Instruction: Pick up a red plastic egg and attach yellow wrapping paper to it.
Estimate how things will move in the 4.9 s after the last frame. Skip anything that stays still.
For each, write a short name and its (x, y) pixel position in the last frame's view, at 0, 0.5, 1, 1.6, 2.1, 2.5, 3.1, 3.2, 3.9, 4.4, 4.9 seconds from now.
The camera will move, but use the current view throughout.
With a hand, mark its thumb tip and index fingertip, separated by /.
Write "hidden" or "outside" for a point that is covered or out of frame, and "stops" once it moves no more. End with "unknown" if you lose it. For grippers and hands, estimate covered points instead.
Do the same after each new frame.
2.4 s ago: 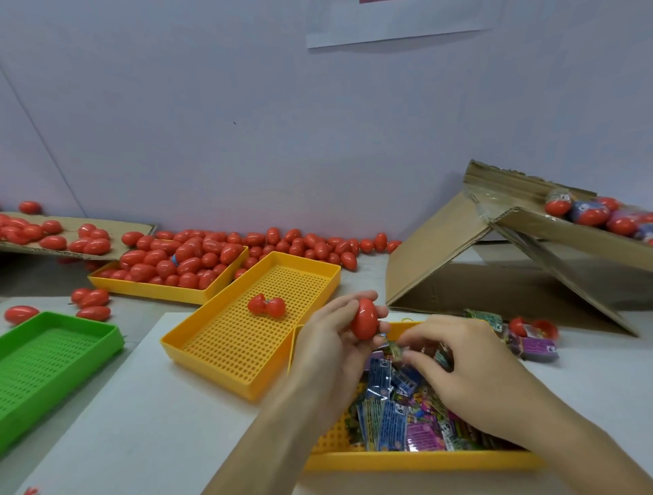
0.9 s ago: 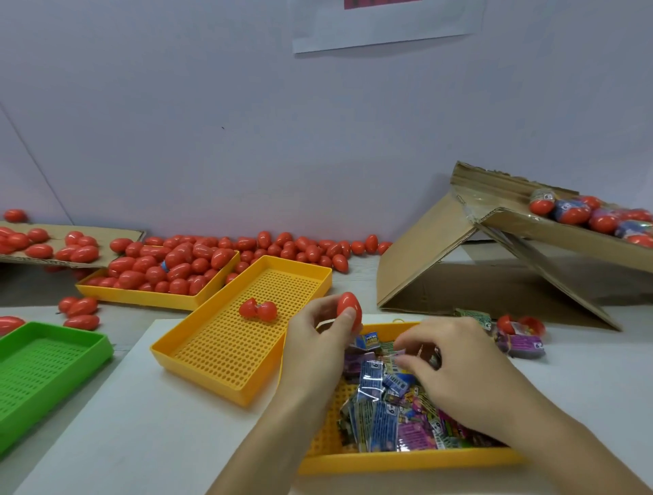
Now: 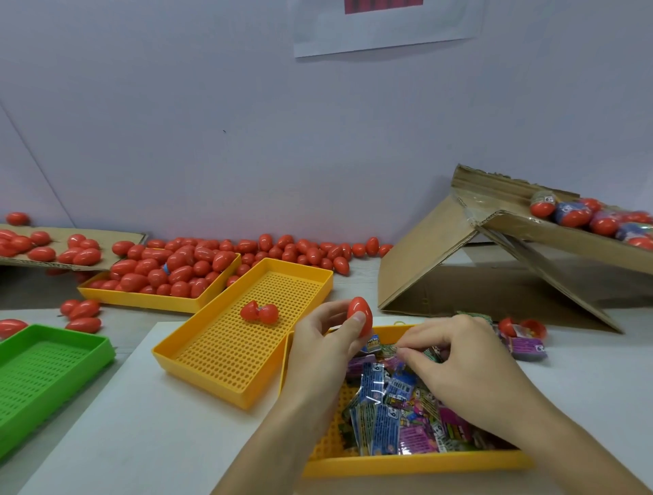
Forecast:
red plastic egg: (359, 316) (368, 349) (352, 331) (355, 335) (358, 338) (358, 337) (363, 337) (364, 336) (370, 343) stops
yellow wrapper sleeve: hidden (414, 325) (397, 319) (400, 331) (403, 340) (401, 328) (407, 329) (405, 328) (415, 341) (414, 347) (404, 343)
left hand: (364, 313)/(360, 301) (388, 322)/(398, 328) (393, 317)/(393, 337) (402, 324)/(394, 346) (405, 325)/(397, 344) (394, 327)/(398, 327) (405, 327)/(398, 349) (410, 333)/(401, 347) (410, 343)/(408, 359) (407, 343)/(406, 362) (403, 338)/(400, 353)
right hand: (395, 348)/(385, 353) (416, 307)/(409, 313) (412, 308)/(406, 310) (396, 344)/(386, 314) (393, 348)/(386, 323) (397, 334)/(395, 318) (409, 323)/(403, 318) (409, 322)/(403, 317) (409, 348)/(386, 292) (404, 353)/(385, 298) (410, 323)/(379, 322)

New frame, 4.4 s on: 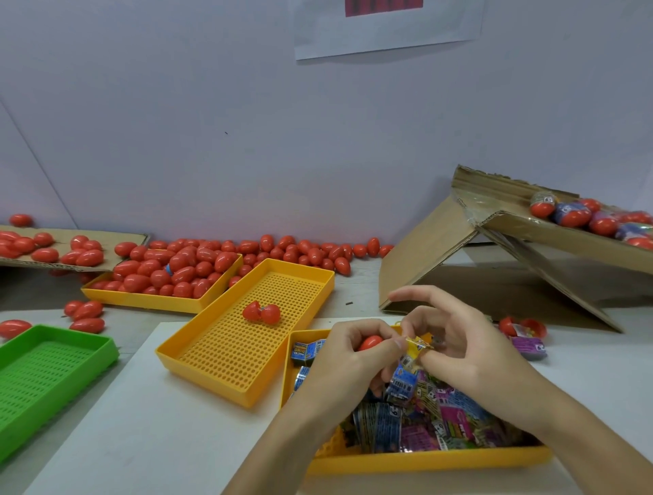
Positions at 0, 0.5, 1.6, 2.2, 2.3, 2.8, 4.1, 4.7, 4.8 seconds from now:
red plastic egg: (371, 345) (371, 345) (398, 331) (393, 324) (394, 324) (394, 325) (396, 332) stops
yellow wrapper sleeve: (415, 346) (405, 342) (419, 313) (411, 310) (414, 306) (403, 313) stops
left hand: (409, 342)/(407, 361) (405, 337)/(402, 352) (413, 339)/(404, 317) (409, 332)/(392, 312) (408, 332)/(388, 313) (409, 332)/(388, 318) (419, 341)/(396, 318) stops
right hand: (405, 352)/(386, 298) (412, 323)/(380, 322) (428, 293)/(421, 310) (425, 307)/(412, 304) (429, 304)/(416, 301) (417, 318)/(410, 304) (419, 321)/(401, 307) (413, 326)/(397, 316) (413, 324)/(395, 311)

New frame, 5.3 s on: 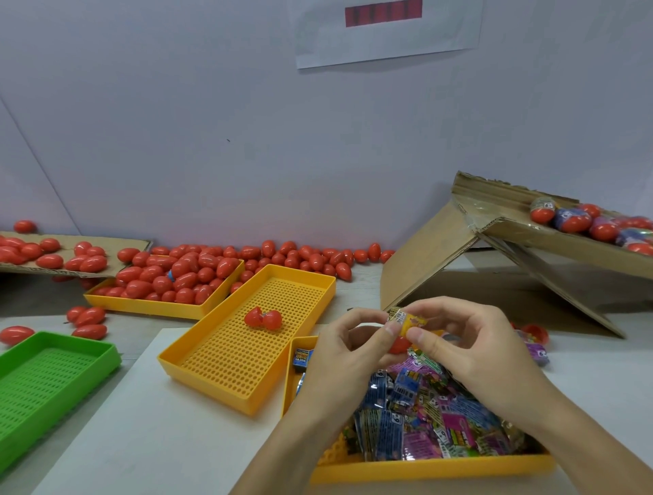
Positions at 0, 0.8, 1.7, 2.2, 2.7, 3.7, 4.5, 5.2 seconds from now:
red plastic egg: (401, 340) (398, 329) (396, 330) (397, 326) (394, 325) (395, 324) (395, 324) (407, 239)
yellow wrapper sleeve: (405, 324) (398, 323) (396, 327) (400, 330) (396, 328) (395, 323) (395, 323) (471, 251)
left hand: (399, 326)/(398, 323) (389, 328)/(395, 319) (398, 320)/(418, 345) (394, 317)/(416, 330) (378, 310)/(415, 324) (377, 313)/(410, 323) (388, 314)/(409, 328) (418, 220)/(402, 232)
right hand: (411, 335)/(398, 314) (401, 342)/(397, 309) (390, 355)/(384, 315) (389, 353)/(386, 311) (394, 351)/(387, 308) (393, 343)/(387, 304) (396, 339)/(388, 297) (405, 326)/(390, 293)

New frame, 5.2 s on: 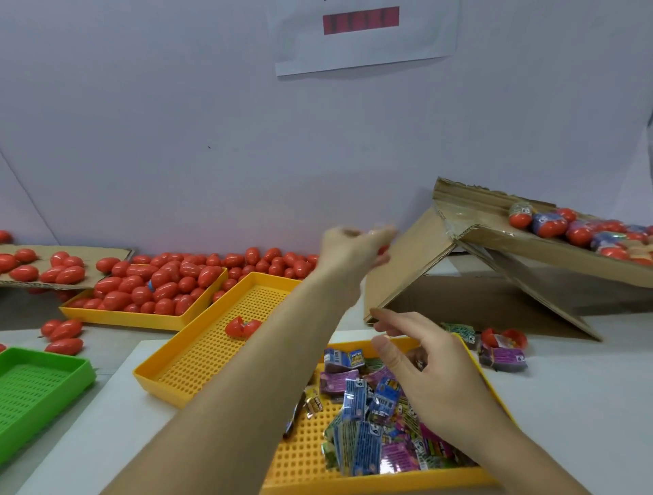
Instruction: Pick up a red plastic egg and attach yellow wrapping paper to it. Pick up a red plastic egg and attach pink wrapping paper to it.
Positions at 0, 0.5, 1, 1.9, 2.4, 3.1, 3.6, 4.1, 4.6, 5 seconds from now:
red plastic egg: (383, 248) (497, 216) stops
yellow wrapper sleeve: (445, 259) (495, 210) stops
red plastic egg: (325, 281) (325, 281) (334, 298) (358, 342) (357, 337) (355, 334) (324, 334) (327, 335) (329, 349) (317, 356)
pink wrapper sleeve: hidden hidden hidden hidden hidden hidden hidden hidden (382, 346) (364, 335)
left hand: (396, 228)/(380, 240) (335, 253)/(344, 249) (332, 272)/(339, 262) (356, 328)/(362, 323) (363, 332)/(357, 316) (362, 330)/(355, 322) (316, 328)/(324, 330) (322, 330)/(332, 332) (332, 340)/(327, 328) (365, 336)/(366, 338)
right hand: (380, 337)/(368, 301) (380, 339)/(363, 307) (378, 340)/(362, 311) (370, 352)/(357, 324) (366, 363)/(357, 316) (367, 349)/(343, 328) (361, 409)/(369, 393) (365, 386)/(368, 385) (395, 332)/(390, 334) (385, 331)/(377, 325)

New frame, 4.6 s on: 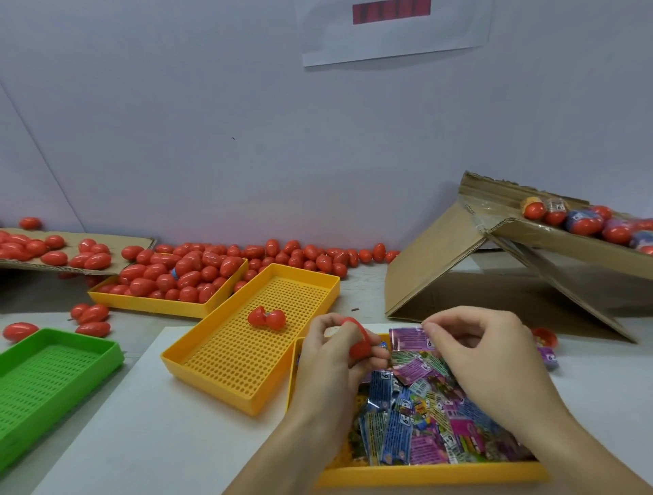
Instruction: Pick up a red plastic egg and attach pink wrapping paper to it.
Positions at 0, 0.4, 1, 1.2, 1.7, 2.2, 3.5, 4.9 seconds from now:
red plastic egg: (357, 340) (348, 344) (352, 347) (354, 352) (363, 359) (366, 359) (362, 354) (353, 349)
pink wrapper sleeve: (410, 339) (393, 326) (389, 331) (413, 316) (404, 321) (407, 317) (411, 340) (394, 346)
left hand: (358, 331)/(353, 319) (394, 327)/(395, 329) (403, 330)/(381, 362) (408, 339)/(391, 368) (412, 345)/(403, 361) (431, 359)/(414, 351) (413, 337)/(417, 344) (400, 332)/(404, 341)
right hand: (424, 325)/(419, 327) (414, 324)/(405, 317) (404, 339)/(397, 330) (427, 318)/(421, 322) (426, 316)/(416, 320) (429, 312)/(419, 322) (407, 334)/(406, 293) (399, 352)/(394, 345)

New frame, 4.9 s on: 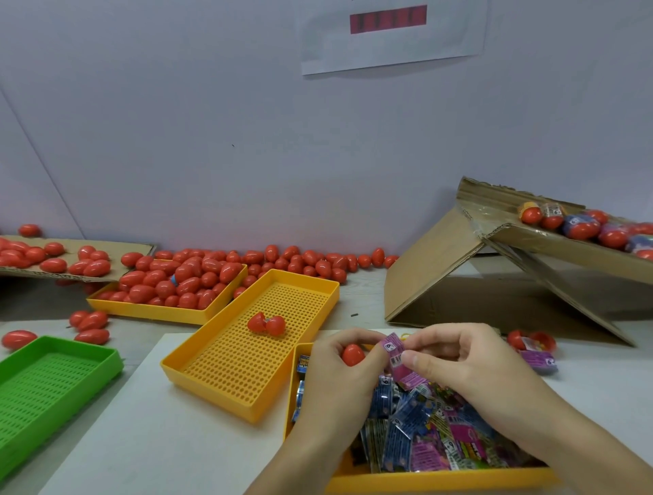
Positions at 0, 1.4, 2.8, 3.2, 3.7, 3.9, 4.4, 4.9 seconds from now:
red plastic egg: (353, 355) (355, 355) (391, 340) (391, 339) (394, 339) stops
pink wrapper sleeve: (394, 352) (401, 349) (406, 332) (408, 331) stops
left hand: (400, 338)/(404, 346) (396, 340)/(396, 349) (405, 342)/(390, 323) (406, 344)/(394, 325) (402, 342)/(396, 318) stops
right hand: (399, 358)/(394, 351) (411, 339)/(395, 338) (420, 332)/(408, 329) (422, 333)/(410, 327) (424, 330)/(411, 325) (424, 331)/(412, 325) (426, 336)/(413, 333) (428, 335)/(415, 333)

